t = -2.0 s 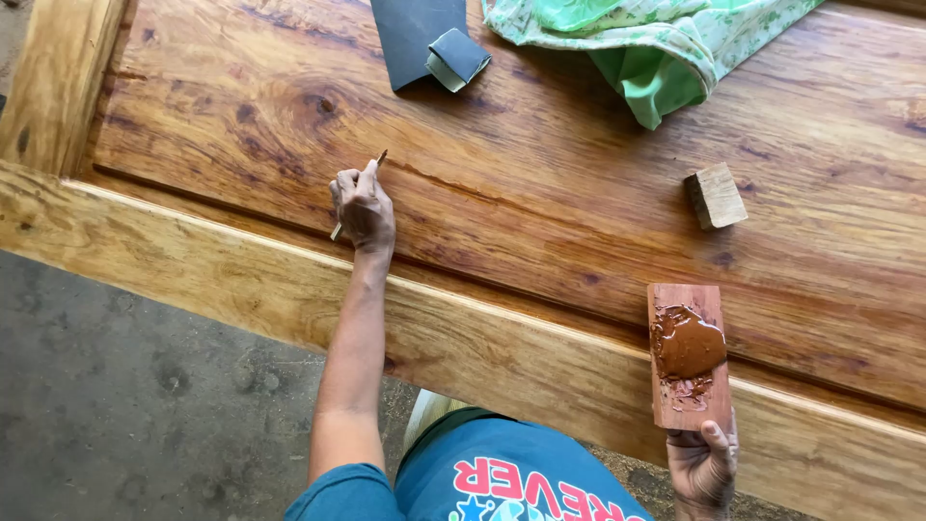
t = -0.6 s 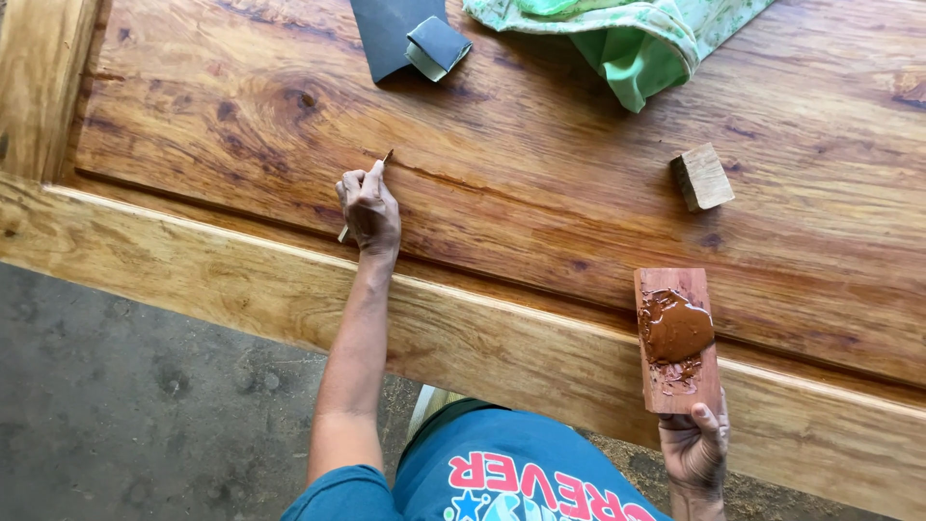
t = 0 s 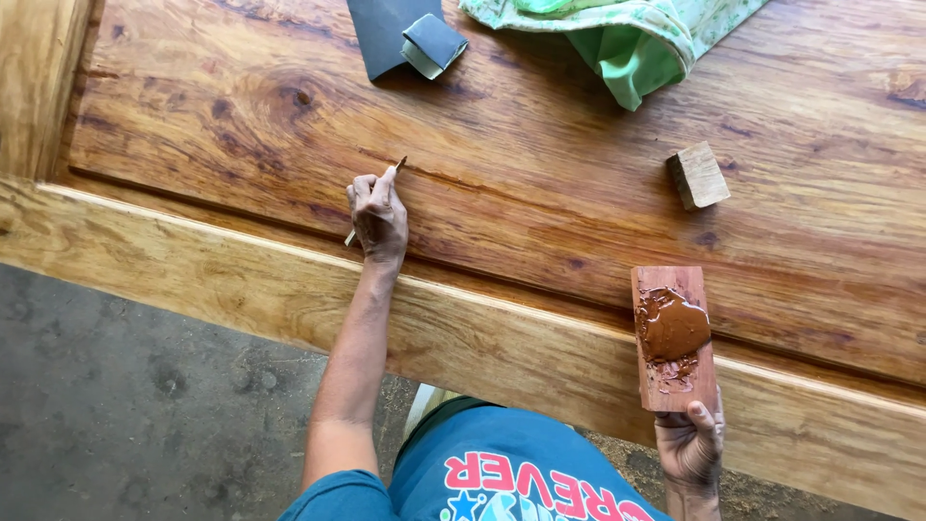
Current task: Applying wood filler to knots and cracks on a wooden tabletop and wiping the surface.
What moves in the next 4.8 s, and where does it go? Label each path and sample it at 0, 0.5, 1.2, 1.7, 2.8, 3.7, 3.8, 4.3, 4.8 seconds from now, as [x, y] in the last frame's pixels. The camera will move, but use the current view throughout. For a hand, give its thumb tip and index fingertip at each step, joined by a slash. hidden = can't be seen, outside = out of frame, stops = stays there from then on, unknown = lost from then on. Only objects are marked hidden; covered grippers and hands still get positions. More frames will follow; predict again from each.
thin wooden applicator stick: [379, 197] [392, 200] [402, 195] [416, 199] [550, 246] [527, 293] [532, 288] [527, 304] [347, 198]
reddish wooden palette board with filler: [674, 339] [674, 339] [666, 336] [666, 334] [627, 275] [637, 264] [632, 265] [612, 276] [629, 304]
left hand: [389, 185]/[393, 168] [402, 189]/[409, 169] [414, 184]/[420, 168] [431, 189]/[437, 172] [551, 248]/[557, 227] [529, 291]/[533, 270] [532, 294]/[531, 271] [531, 291]/[532, 269] [355, 180]/[356, 173]
right hand: [691, 409]/[699, 365] [690, 409]/[702, 356] [683, 404]/[695, 351] [685, 403]/[694, 353] [660, 342]/[667, 313] [676, 333]/[679, 300] [672, 333]/[673, 301] [651, 337]/[654, 309] [662, 367]/[659, 330]

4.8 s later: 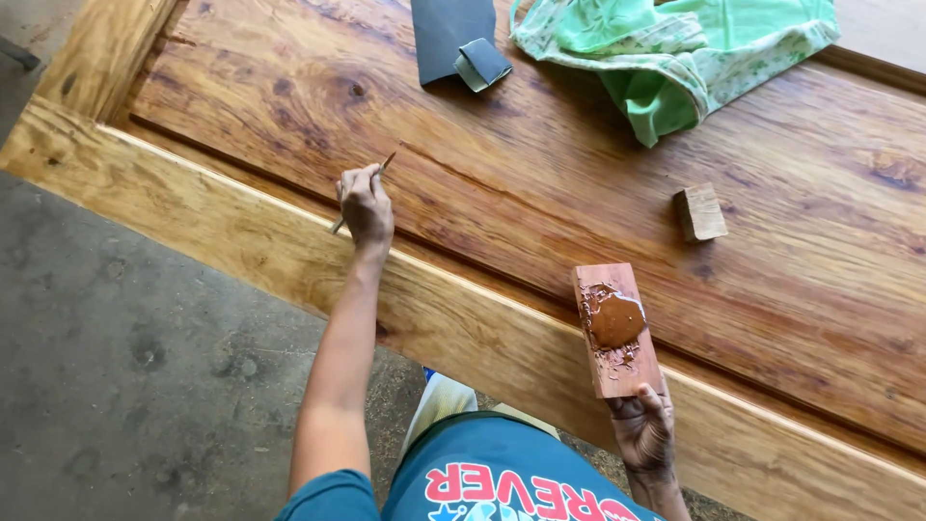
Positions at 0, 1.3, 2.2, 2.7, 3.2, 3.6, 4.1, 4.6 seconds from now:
thin wooden applicator stick: [366, 190] [369, 176] [414, 198] [428, 202] [471, 229] [476, 339] [419, 355] [428, 362]
reddish wooden palette board with filler: [616, 330] [621, 332] [618, 327] [615, 326] [609, 317] [578, 305] [518, 336] [512, 341]
left hand: [377, 174]/[378, 168] [383, 158]/[386, 153] [429, 189]/[435, 176] [443, 189]/[448, 179] [483, 219]/[497, 207] [496, 330]/[509, 321] [447, 340]/[451, 338] [455, 349]/[455, 354]
right hand: [641, 392]/[642, 359] [644, 394]/[647, 359] [640, 389]/[643, 352] [637, 388]/[640, 354] [631, 379]/[632, 347] [616, 357]/[615, 325] [570, 373]/[563, 342] [560, 371]/[553, 341]

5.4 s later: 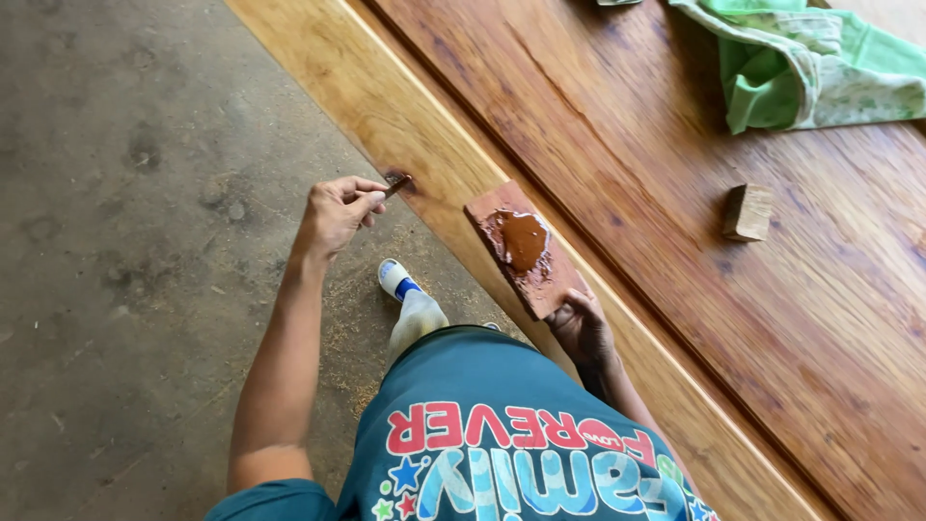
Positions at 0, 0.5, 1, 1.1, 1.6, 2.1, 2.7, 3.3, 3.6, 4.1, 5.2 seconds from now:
thin wooden applicator stick: [369, 203] [355, 198] [354, 187] [355, 186] [352, 181] [343, 174] [351, 179] [342, 177] [356, 195] [380, 210] [382, 214]
reddish wooden palette board with filler: [525, 249] [533, 253] [541, 252] [542, 253] [541, 255] [543, 257] [545, 253] [547, 258] stops
left hand: [380, 198]/[383, 190] [371, 193]/[375, 187] [375, 184]/[382, 181] [376, 185]/[381, 182] [381, 184]/[383, 180] [369, 180]/[371, 178] [375, 177]/[378, 176] [359, 174]/[363, 178] [367, 191]/[376, 182] [388, 211]/[388, 197] [397, 205]/[400, 189]
right hand: [567, 290]/[565, 270] [580, 302]/[579, 286] [587, 305]/[590, 295] [587, 304]/[590, 295] [583, 300]/[584, 286] [589, 309]/[588, 291] [588, 304]/[588, 287] [591, 313]/[591, 293] [589, 310]/[587, 286] [589, 319]/[591, 293] [584, 308]/[591, 272]

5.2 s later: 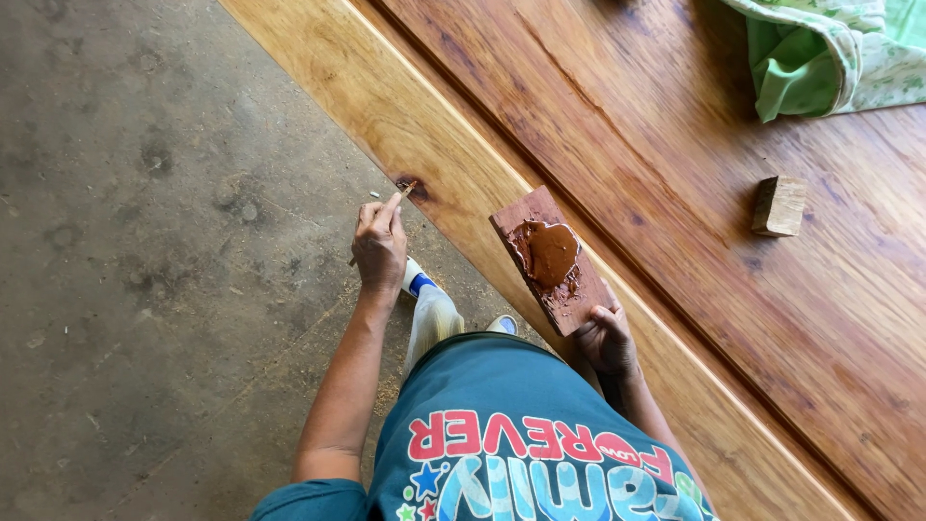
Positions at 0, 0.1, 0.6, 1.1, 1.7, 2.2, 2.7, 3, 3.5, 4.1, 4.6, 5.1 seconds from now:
thin wooden applicator stick: [383, 221] [382, 220] [370, 217] [379, 223] [377, 222] [365, 223] [408, 229] [411, 210] [416, 205] [433, 209] [441, 224] [423, 258]
reddish wooden palette board with filler: [550, 260] [550, 260] [553, 261] [552, 258] [551, 261] [549, 260] [529, 242] [518, 243] [503, 256] [501, 264] [498, 264] [488, 261]
left hand: [398, 211]/[401, 196] [397, 210]/[401, 195] [388, 207]/[394, 194] [392, 213]/[396, 199] [395, 207]/[397, 194] [384, 213]/[387, 200] [445, 230]/[447, 227] [452, 212]/[451, 216] [457, 209]/[454, 210] [476, 220]/[472, 220] [478, 240]/[477, 238] [451, 250]/[455, 254]
right hand: [592, 306]/[598, 269] [592, 307]/[597, 269] [595, 307]/[598, 270] [596, 310]/[598, 277] [595, 310]/[595, 280] [595, 313]/[597, 283] [571, 288]/[572, 256] [564, 288]/[562, 257] [543, 298]/[549, 256] [530, 304]/[540, 256] [529, 301]/[535, 258] [530, 296]/[530, 258]

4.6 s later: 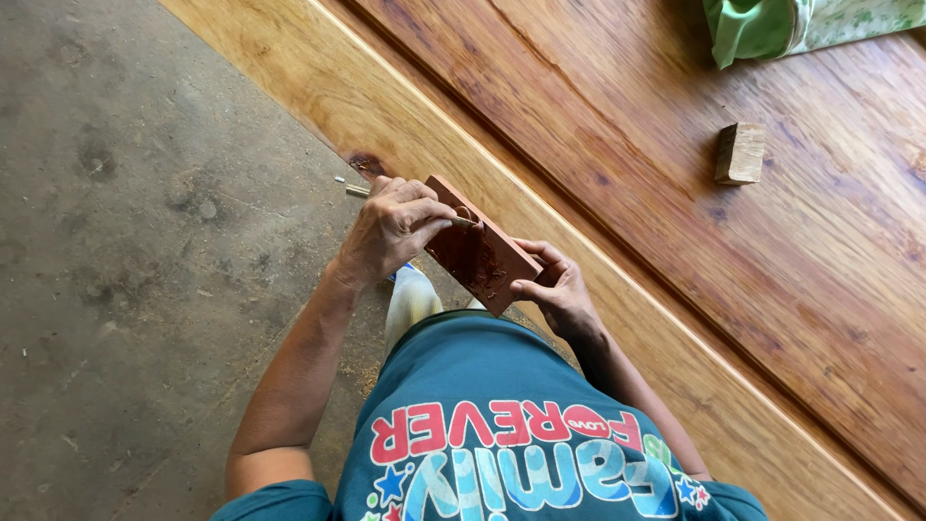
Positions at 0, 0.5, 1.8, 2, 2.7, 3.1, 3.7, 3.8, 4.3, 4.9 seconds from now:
thin wooden applicator stick: [412, 207] [394, 245] [343, 258] [387, 257] [338, 209] [332, 206] [318, 207] [317, 207] [310, 210] [302, 204]
reddish wooden palette board with filler: [475, 246] [464, 243] [457, 243] [453, 242] [488, 238] [500, 233] stops
left hand: [453, 222]/[452, 220] [424, 234]/[429, 239] [376, 243]/[371, 249] [413, 245]/[412, 252] [349, 195]/[353, 201] [350, 196]/[347, 197] [348, 196]/[340, 196] [348, 196]/[340, 196] [340, 192]/[340, 196] [331, 188]/[335, 194]
right hand: [509, 283]/[513, 238] [509, 277]/[508, 238] [510, 275]/[504, 239] [507, 275]/[500, 241] [535, 272]/[533, 235] [558, 276]/[555, 247] stops

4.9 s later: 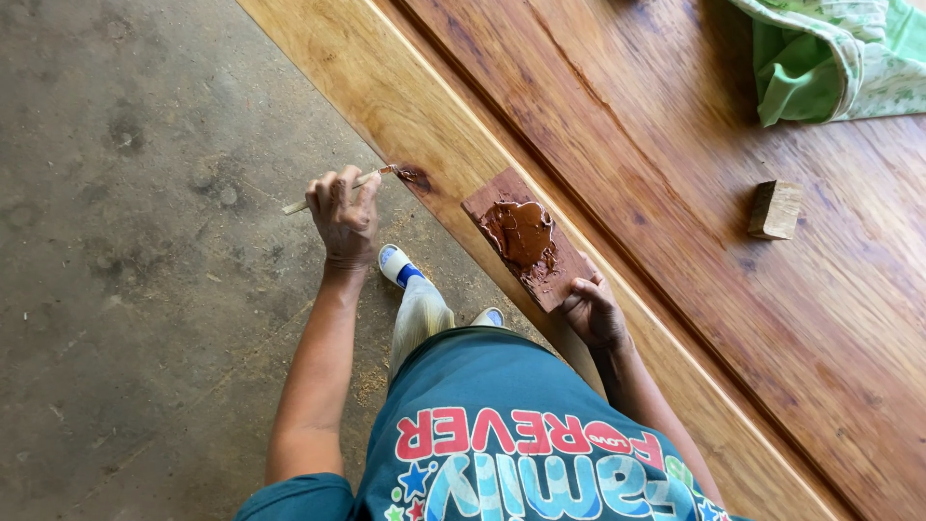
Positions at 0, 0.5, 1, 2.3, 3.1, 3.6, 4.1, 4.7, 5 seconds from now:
thin wooden applicator stick: [342, 188] [358, 191] [360, 189] [398, 212] [386, 214] [379, 214] [382, 209] [372, 210] [385, 208]
left hand: [371, 176]/[374, 182] [381, 191]/[379, 178] [371, 184]/[374, 173] [404, 215]/[405, 188] [387, 218]/[398, 191] [385, 217]/[395, 189] [389, 209]/[399, 185] [380, 208]/[388, 184] [390, 211]/[397, 187]

